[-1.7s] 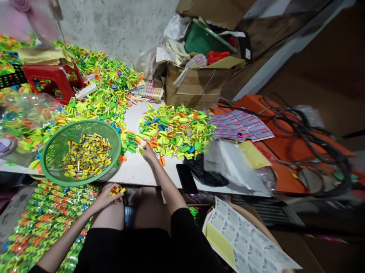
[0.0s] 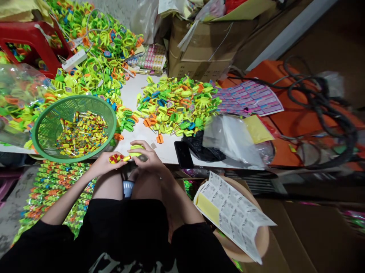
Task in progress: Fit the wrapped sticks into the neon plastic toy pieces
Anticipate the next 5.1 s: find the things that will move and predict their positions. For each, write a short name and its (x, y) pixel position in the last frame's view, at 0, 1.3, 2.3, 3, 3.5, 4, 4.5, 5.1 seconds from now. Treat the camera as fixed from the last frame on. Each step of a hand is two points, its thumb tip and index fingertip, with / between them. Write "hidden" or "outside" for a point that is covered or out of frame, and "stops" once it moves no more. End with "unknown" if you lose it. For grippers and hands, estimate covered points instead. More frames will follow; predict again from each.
bunch of yellow and red wrapped sticks: (116, 159) (106, 165) (110, 155) (112, 157) (115, 171) (107, 171) (111, 175) (112, 156)
orange plastic toy piece: (119, 137) (119, 137) (128, 157) (131, 160) (128, 169) hidden hidden hidden
orange plastic toy piece: (135, 118) (135, 118) (135, 118) (135, 118) (135, 118) (135, 118) (133, 119) (131, 134)
left hand: (126, 163)/(124, 162) (114, 165)/(112, 165) (119, 156)/(119, 156) (121, 159)/(120, 160) (122, 174)/(121, 174) (113, 172)/(114, 174) (117, 174)/(118, 174) (120, 155)/(118, 163)
right hand: (134, 157)/(127, 153) (129, 141)/(130, 137) (122, 160)/(126, 158) (123, 164)/(121, 157) (123, 175)/(125, 174) (168, 124)/(177, 115) (134, 120)/(134, 119) (132, 141)/(133, 132)

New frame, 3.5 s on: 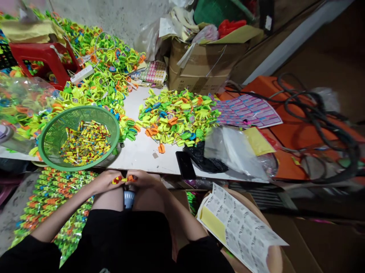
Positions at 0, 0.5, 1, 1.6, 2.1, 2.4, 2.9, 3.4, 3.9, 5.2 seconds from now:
bunch of yellow and red wrapped sticks: (117, 180) (109, 179) (113, 183) (115, 164) (118, 159) (118, 161) (117, 164) (108, 176) (110, 175) (120, 164)
orange plastic toy piece: (137, 128) (137, 128) (136, 128) (135, 143) (138, 153) (138, 155) (138, 166) hidden hidden hidden
blue plastic toy piece: hidden hidden hidden (136, 132) (136, 132) (136, 132) (136, 132) (136, 132) (137, 132) (135, 155)
left hand: (124, 183)/(123, 183) (116, 180)/(116, 183) (119, 183)/(120, 183) (123, 164)/(121, 172) (127, 161)/(126, 165) (127, 161)/(121, 170) (128, 165)/(118, 175) (118, 176)/(115, 181) (118, 175)/(116, 179) (130, 165)/(130, 164)
right hand: (125, 184)/(128, 183) (170, 135)/(179, 126) (137, 129)/(137, 128) (135, 150)/(136, 141) (138, 159)/(130, 153) (138, 161)/(130, 154) (132, 169)/(130, 165) (172, 137)/(171, 134) (137, 136)/(137, 134) (133, 162)/(128, 156)

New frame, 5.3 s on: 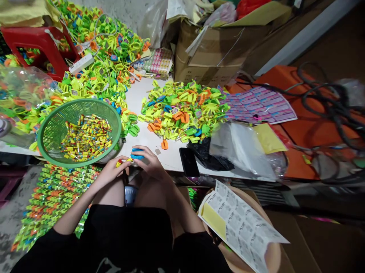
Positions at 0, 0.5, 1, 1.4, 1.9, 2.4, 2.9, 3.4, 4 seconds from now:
bunch of yellow and red wrapped sticks: (121, 163) (121, 163) (120, 162) (119, 162) (118, 161) (117, 160) (117, 163) (118, 174) hidden
blue plastic toy piece: (137, 154) (139, 156) (139, 155) (136, 156) (137, 154) (136, 152) (135, 160) (135, 174) hidden
left hand: (131, 162)/(132, 162) (131, 162)/(131, 168) (132, 162)/(130, 170) (131, 162)/(126, 174) (131, 160)/(127, 170) (130, 159)/(127, 167) (129, 163)/(122, 176) (127, 174)/(121, 184) (114, 174)/(117, 177)
right hand: (135, 159)/(130, 155) (136, 160)/(131, 156) (136, 160)/(131, 155) (134, 162)/(128, 156) (134, 159)/(130, 154) (134, 158)/(130, 153) (130, 165)/(127, 161) (132, 178)/(132, 176) (147, 133)/(148, 132)

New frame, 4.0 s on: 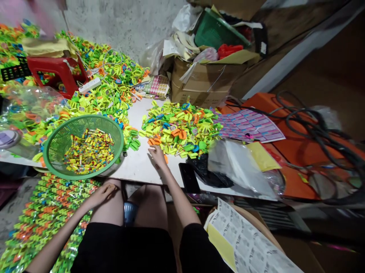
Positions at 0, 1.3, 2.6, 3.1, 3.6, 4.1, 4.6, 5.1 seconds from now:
bunch of yellow and red wrapped sticks: hidden (121, 173) (122, 172) (123, 172) (129, 180) hidden hidden hidden
green plastic toy piece: (136, 143) (138, 169) (141, 168) (141, 169) (144, 180) (151, 197) hidden hidden
left hand: (116, 187)/(118, 191) (127, 174)/(126, 171) (130, 172)/(128, 170) (131, 172)/(130, 171) (136, 180)/(136, 178) (123, 189)/(125, 185) (86, 170)/(87, 158) (85, 166)/(87, 161)
right hand: (149, 148)/(150, 146) (142, 173)/(132, 166) (143, 176)/(133, 167) (137, 177)/(132, 167) (140, 182)/(135, 176) (147, 201)/(145, 199) (152, 180)/(152, 171) (146, 189)/(144, 183)

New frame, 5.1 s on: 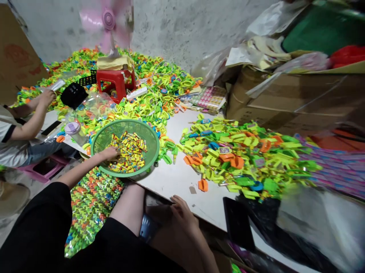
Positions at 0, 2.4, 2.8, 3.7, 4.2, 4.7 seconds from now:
bunch of yellow and red wrapped sticks: hidden hidden (121, 142) (174, 188) (163, 175) (163, 175)
left hand: (118, 161)/(120, 157) (120, 165)/(124, 162) (126, 144)/(125, 143) (179, 192)/(179, 186) (164, 178)/(166, 172) (169, 177)/(166, 175)
right hand: (172, 205)/(171, 198) (161, 215)/(157, 209) (162, 212)/(158, 207) (180, 189)/(178, 177) (162, 179)/(163, 168) (176, 159)/(178, 158)

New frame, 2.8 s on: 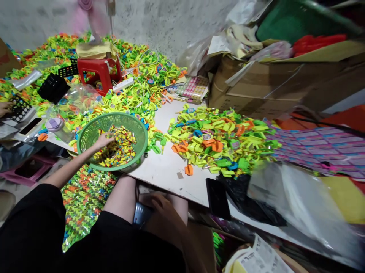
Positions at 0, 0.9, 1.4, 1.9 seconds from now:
bunch of yellow and red wrapped sticks: (110, 137) (163, 176) (153, 165) (154, 165)
left hand: (115, 139)/(115, 138) (168, 179)/(168, 174) (155, 169)/(156, 163) (158, 167)/(156, 165)
right hand: (154, 200)/(150, 196) (169, 177)/(166, 165) (152, 169)/(153, 159) (165, 149)/(166, 148)

